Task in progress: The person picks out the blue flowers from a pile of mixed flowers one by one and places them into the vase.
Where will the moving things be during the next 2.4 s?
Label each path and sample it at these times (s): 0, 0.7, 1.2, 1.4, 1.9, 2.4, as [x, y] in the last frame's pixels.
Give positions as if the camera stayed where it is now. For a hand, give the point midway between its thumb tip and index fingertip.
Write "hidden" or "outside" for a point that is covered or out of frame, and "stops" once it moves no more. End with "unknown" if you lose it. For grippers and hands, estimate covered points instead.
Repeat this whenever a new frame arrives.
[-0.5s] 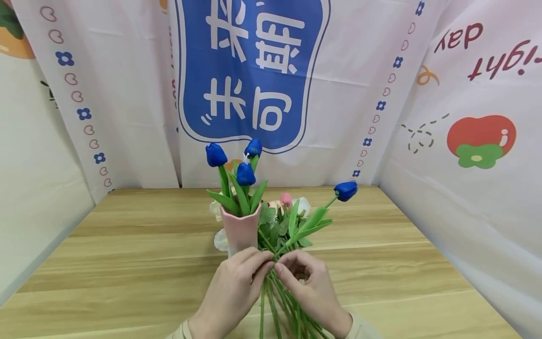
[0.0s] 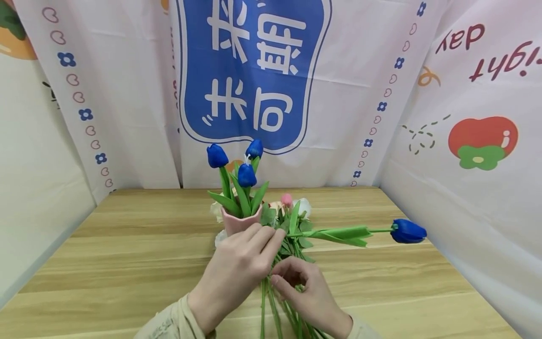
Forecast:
blue tulip with green stem: [343, 234] [348, 224] [339, 196] [325, 168] [270, 146] [261, 144]
left hand: [268, 234] [277, 210] [275, 201] [266, 197] [250, 187] [246, 192]

